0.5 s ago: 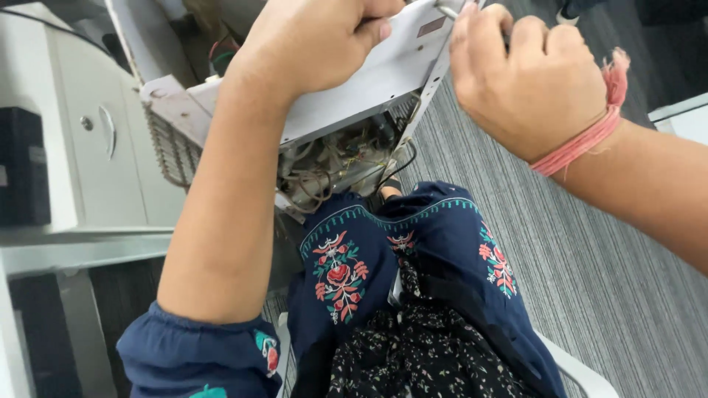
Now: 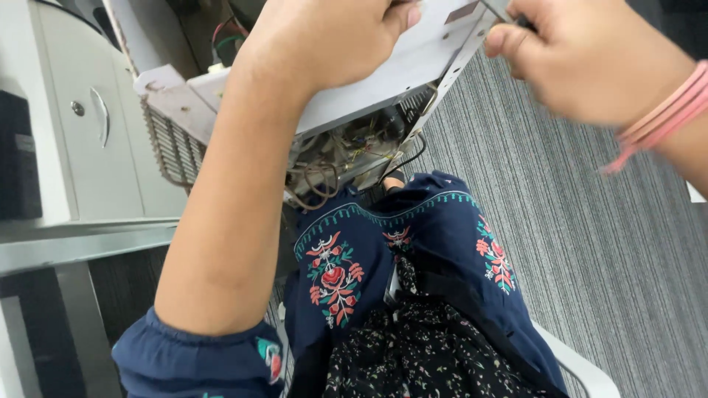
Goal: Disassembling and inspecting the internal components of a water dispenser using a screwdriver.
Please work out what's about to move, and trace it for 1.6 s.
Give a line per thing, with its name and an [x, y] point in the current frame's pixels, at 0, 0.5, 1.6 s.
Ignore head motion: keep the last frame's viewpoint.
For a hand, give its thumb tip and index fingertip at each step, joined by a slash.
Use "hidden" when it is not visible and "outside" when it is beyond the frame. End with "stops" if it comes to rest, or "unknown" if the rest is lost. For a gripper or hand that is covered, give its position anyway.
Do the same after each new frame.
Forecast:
black-handled screwdriver: [515, 20] hidden [510, 53]
right hand: [490, 38]/[516, 55] [513, 40]/outside [503, 46]/outside

